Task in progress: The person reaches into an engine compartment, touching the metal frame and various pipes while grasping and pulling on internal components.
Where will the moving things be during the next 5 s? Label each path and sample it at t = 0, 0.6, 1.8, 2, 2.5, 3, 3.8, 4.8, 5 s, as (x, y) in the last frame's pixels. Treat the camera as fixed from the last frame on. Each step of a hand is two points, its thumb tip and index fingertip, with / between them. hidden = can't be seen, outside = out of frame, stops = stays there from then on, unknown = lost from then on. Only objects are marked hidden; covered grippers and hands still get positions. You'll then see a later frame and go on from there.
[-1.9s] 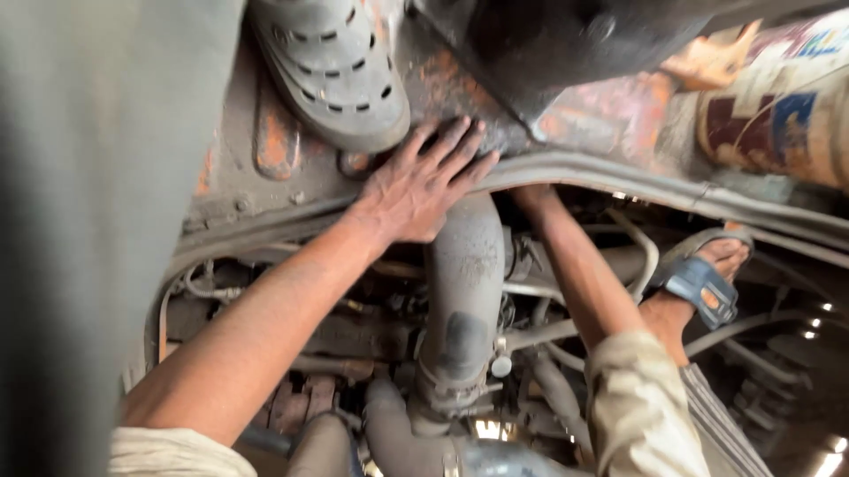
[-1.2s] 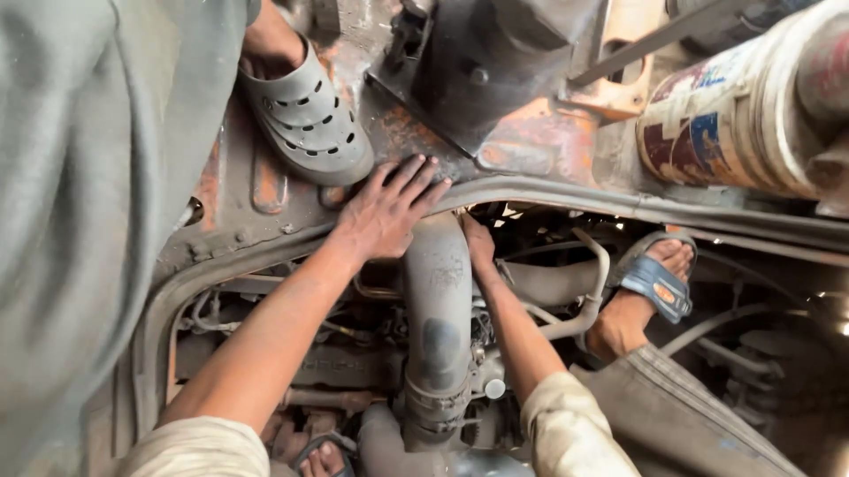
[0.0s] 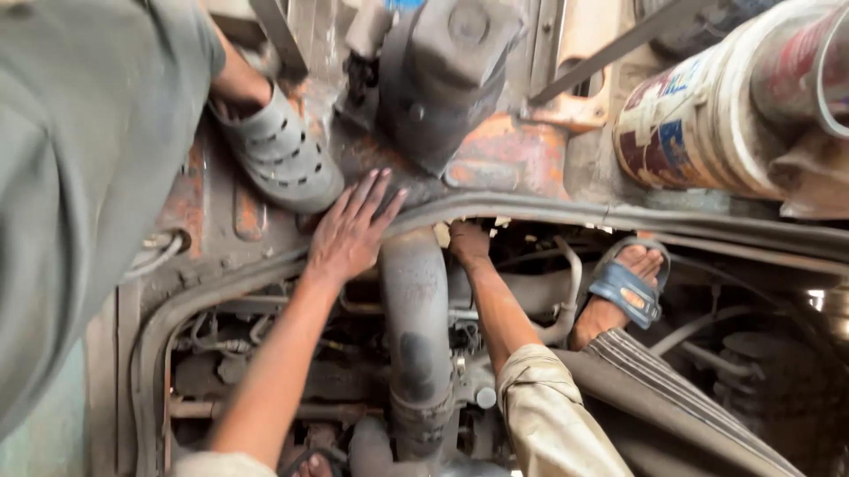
left hand: (373, 228)/(405, 188) (366, 231)/(395, 187) stops
right hand: (456, 235)/(455, 228) (449, 215)/(450, 210) (448, 197)/(446, 199) (444, 189)/(441, 192) (434, 201)/(435, 199) (439, 229)/(437, 225) (443, 198)/(434, 205) (424, 214)/(422, 210) (434, 234)/(431, 226)

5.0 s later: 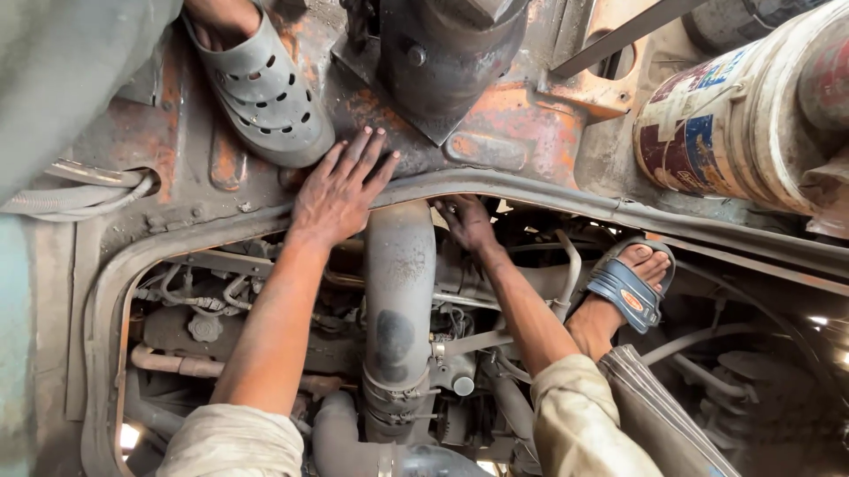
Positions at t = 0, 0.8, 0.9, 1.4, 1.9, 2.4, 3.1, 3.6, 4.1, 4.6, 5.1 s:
right hand: (435, 209)/(433, 201) (453, 167)/(443, 172) (451, 169)/(442, 173) (438, 175)/(436, 177) (452, 194)/(451, 189) (453, 167)/(442, 171) (441, 168)/(433, 176) (432, 198)/(433, 194) (476, 176)/(466, 181) (446, 168)/(438, 174) (447, 177)/(439, 193)

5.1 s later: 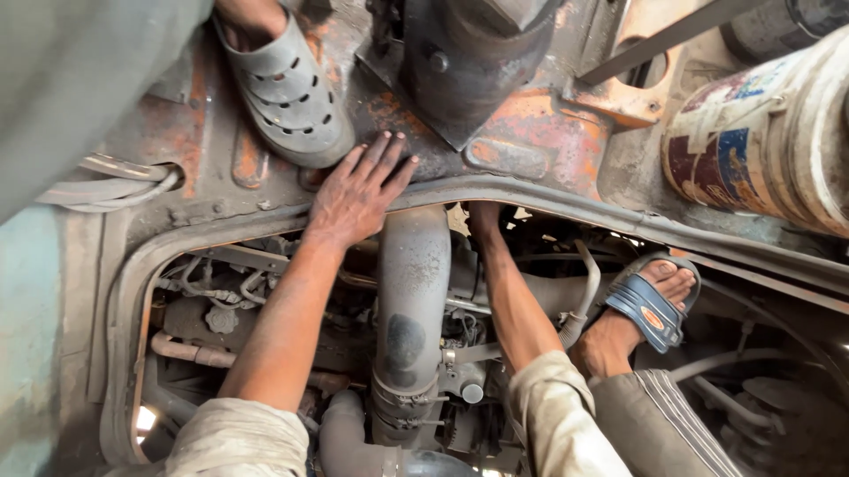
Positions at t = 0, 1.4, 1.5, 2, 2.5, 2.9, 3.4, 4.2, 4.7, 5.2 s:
right hand: (465, 174)/(455, 191) (466, 168)/(462, 166) (464, 169)/(460, 167) (458, 166)/(453, 168) (446, 197)/(447, 188) (482, 178)/(471, 182) (463, 165)/(455, 172) (444, 198)/(446, 188) (489, 176)/(480, 179) (463, 170)/(455, 175)

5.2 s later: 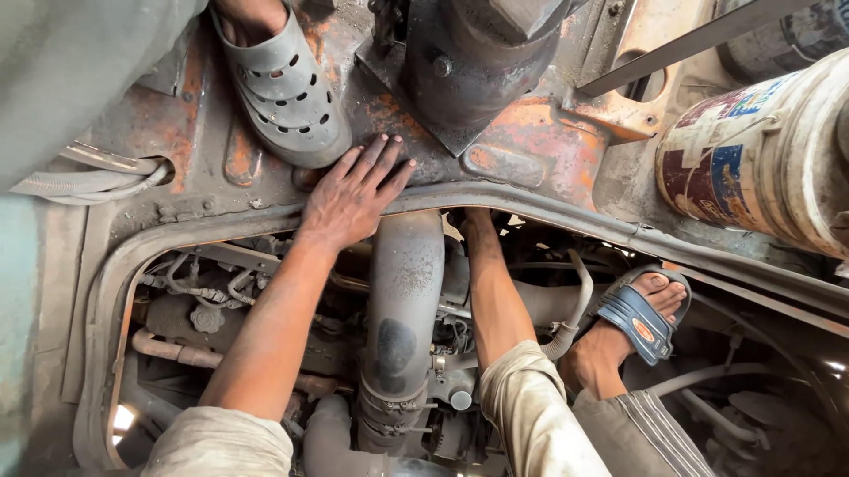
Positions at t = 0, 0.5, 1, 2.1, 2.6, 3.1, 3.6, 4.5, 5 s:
right hand: (464, 177)/(457, 181) (465, 171)/(456, 179) (461, 208)/(460, 211) (470, 173)/(462, 178) (463, 179)/(456, 184) (470, 185)/(460, 191) (445, 181)/(445, 176) (475, 182)/(470, 187) (458, 175)/(454, 177)

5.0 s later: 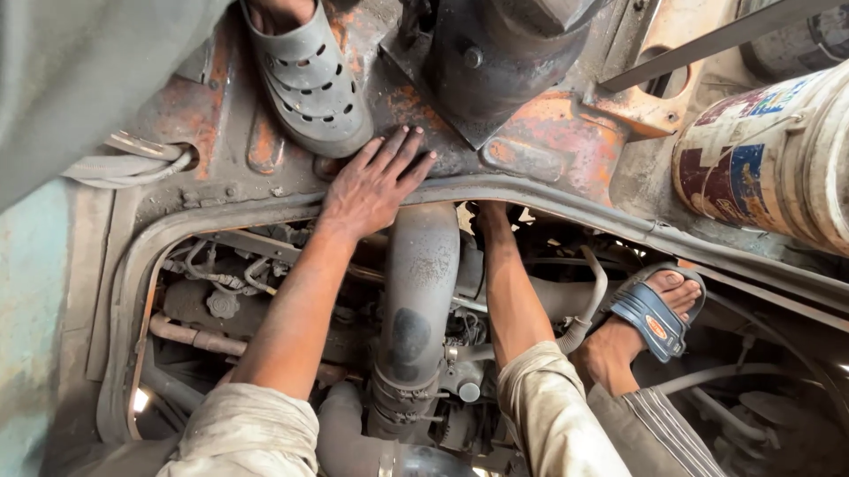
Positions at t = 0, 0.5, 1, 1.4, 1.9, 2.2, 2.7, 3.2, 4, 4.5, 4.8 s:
right hand: (475, 173)/(471, 175) (467, 208)/(469, 202) (493, 178)/(486, 180) (480, 176)/(473, 180) (476, 173)/(469, 177) (458, 207)/(459, 199) (502, 180)/(496, 180) (479, 170)/(473, 175) (484, 172)/(476, 182) (486, 160)/(479, 170) (485, 163)/(475, 168)

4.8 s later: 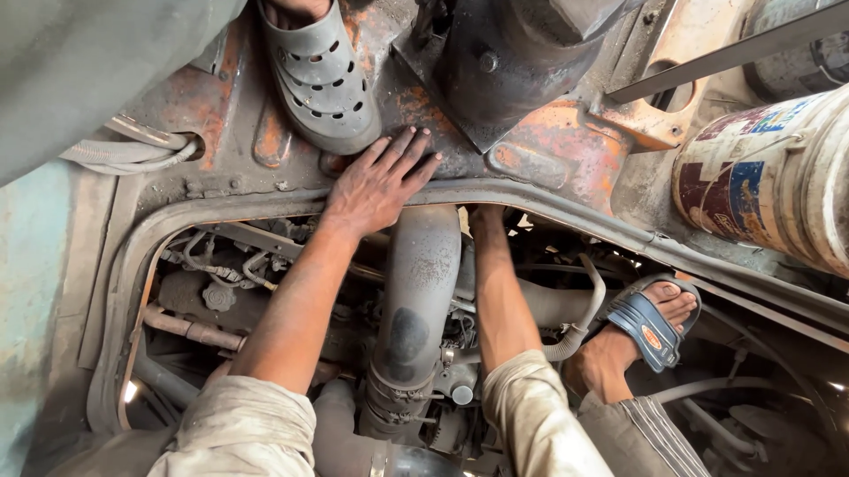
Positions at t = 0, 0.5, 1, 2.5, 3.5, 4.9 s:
right hand: (489, 168)/(478, 173) (499, 173)/(491, 175) (481, 169)/(476, 168) (489, 179)/(486, 182) (472, 209)/(473, 202) (487, 210)/(488, 207)

